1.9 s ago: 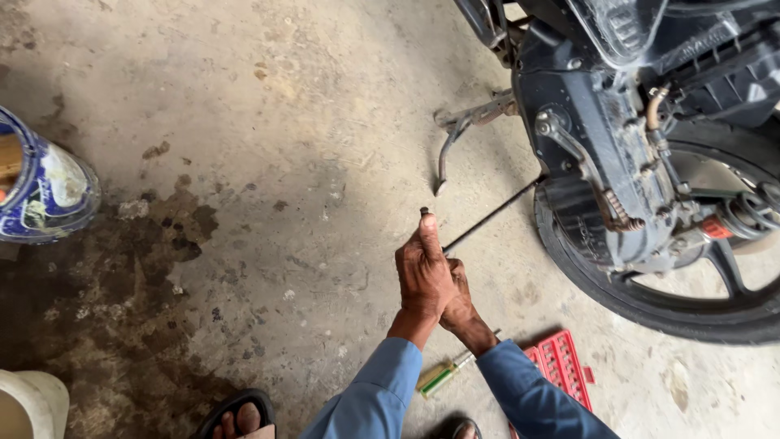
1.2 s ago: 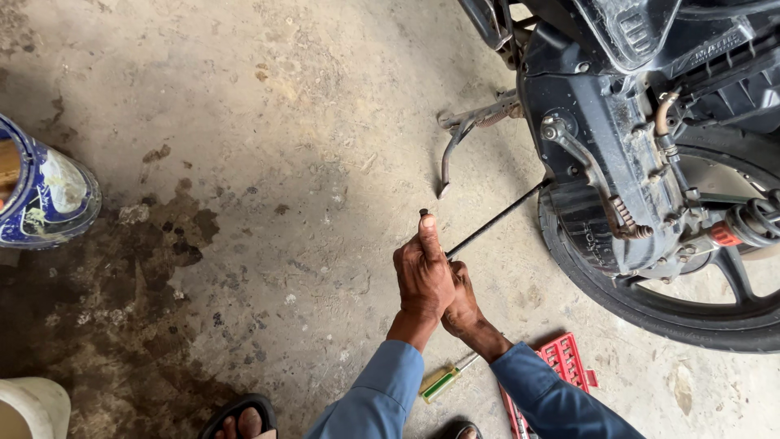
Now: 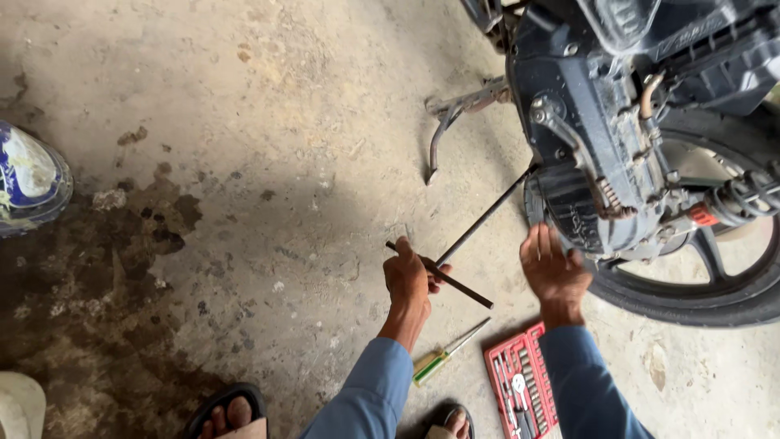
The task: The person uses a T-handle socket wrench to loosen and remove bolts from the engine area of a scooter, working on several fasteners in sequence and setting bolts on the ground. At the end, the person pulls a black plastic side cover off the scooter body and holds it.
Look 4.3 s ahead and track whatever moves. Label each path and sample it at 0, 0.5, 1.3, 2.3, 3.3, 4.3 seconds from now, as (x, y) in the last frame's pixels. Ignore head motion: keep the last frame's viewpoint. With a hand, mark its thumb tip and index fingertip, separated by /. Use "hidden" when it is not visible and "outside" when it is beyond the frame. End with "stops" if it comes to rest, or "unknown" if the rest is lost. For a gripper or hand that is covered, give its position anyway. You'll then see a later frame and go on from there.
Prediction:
black T-handle socket wrench: (469, 229) (465, 230) (470, 230) (462, 219) (454, 205) (522, 289)
left hand: (401, 238)/(430, 264) (396, 232)/(426, 258) (397, 228)/(428, 259) (390, 227)/(422, 253) (431, 228)/(418, 228) (509, 329)/(502, 302)
right hand: (569, 238)/(546, 222) (577, 225)/(549, 203) (587, 228)/(562, 216) (488, 207)/(467, 199) (449, 201)/(450, 213) (515, 295)/(511, 294)

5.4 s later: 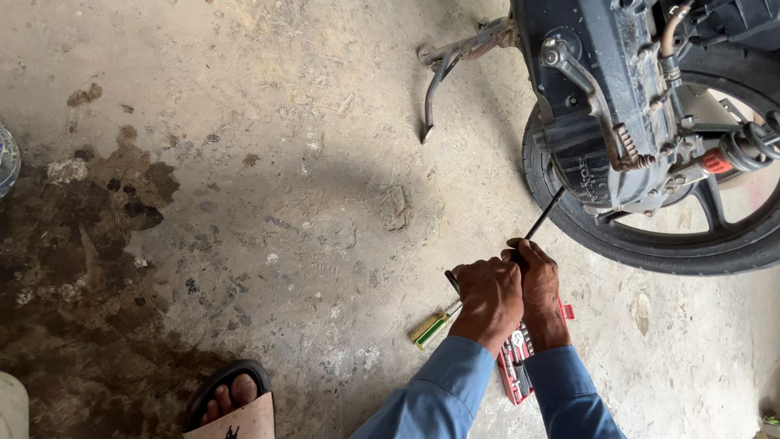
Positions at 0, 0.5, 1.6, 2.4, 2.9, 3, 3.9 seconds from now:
black T-handle socket wrench: (520, 245) (518, 243) (485, 248) (492, 262) (458, 258) (453, 254) (444, 243)
left hand: (511, 294)/(501, 281) (506, 296)/(494, 286) (465, 281)/(445, 295) (476, 283)/(442, 300) (421, 335)/(410, 300) (431, 327)/(405, 299) (404, 274)/(393, 302)
right hand: (525, 242)/(508, 244) (520, 238)/(507, 239) (442, 307)/(444, 299) (474, 290)/(461, 293) (445, 264)/(434, 265) (439, 262)/(429, 263) (441, 238)/(425, 252)

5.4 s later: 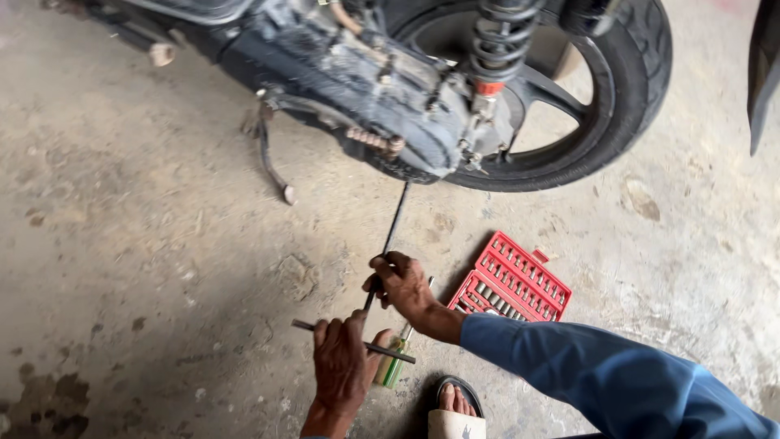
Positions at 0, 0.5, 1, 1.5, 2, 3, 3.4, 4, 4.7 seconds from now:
black T-handle socket wrench: (381, 261) (361, 269) (365, 268) (371, 266) (375, 266) (370, 257) (387, 255) (372, 247) (299, 257)
left hand: (392, 334)/(363, 313) (357, 326)/(341, 332) (321, 309)/(351, 322) (305, 270)/(316, 281) (375, 292)/(358, 274) (378, 263)/(362, 243) (395, 254)/(382, 247) (387, 223)/(377, 225) (320, 222)/(319, 226)
right hand: (376, 260)/(370, 269) (353, 262)/(353, 277) (368, 256)/(356, 269) (365, 252)/(367, 272) (368, 251)/(377, 268) (369, 232)/(373, 249) (408, 215)/(394, 226) (386, 200)/(382, 204) (321, 195)/(325, 211)

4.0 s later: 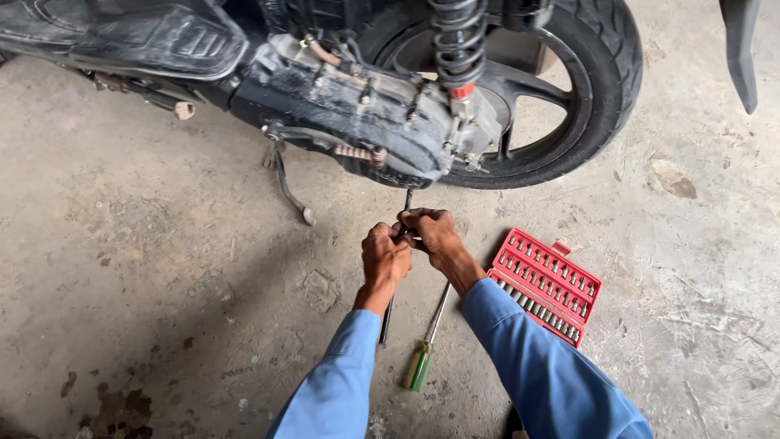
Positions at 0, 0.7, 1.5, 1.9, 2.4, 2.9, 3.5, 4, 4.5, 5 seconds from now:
black T-handle socket wrench: (396, 262) (328, 278) (323, 276) (325, 278) (323, 277) (304, 281) (309, 294) (312, 312) (314, 322) (318, 322)
left hand: (408, 237)/(399, 240) (344, 243)/(343, 247) (346, 240)/(339, 241) (346, 234)/(345, 245) (349, 237)/(347, 245) (325, 248)/(321, 256) (328, 267)/(318, 274) (330, 282)/(319, 286) (334, 288)/(324, 292) (339, 290)/(329, 292)
right hand: (404, 215)/(401, 219) (343, 217)/(348, 232) (338, 217)/(342, 230) (345, 208)/(346, 220) (364, 198)/(356, 202) (369, 192)/(364, 194) (370, 196)/(369, 197) (374, 200)/(370, 200) stops

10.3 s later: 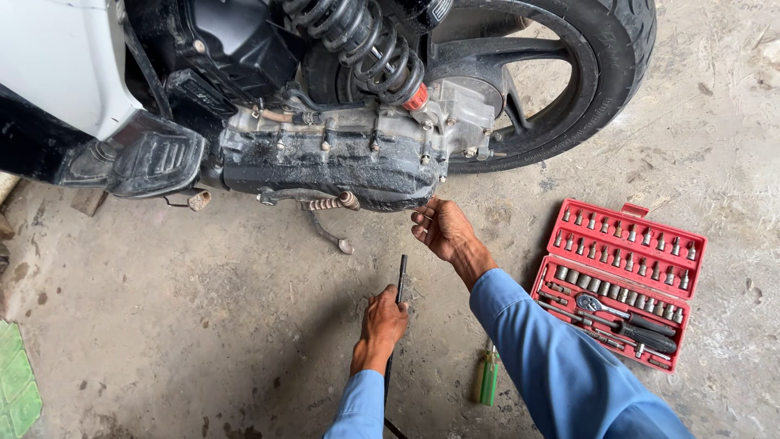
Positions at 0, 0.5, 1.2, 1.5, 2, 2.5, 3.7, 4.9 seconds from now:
right hand: (428, 202)/(427, 204) (427, 204)/(429, 206) (424, 199)/(423, 203) (424, 199)/(420, 202) (424, 200)/(419, 203) (423, 202)/(423, 201) (424, 200)/(418, 203) (415, 218)/(410, 220)

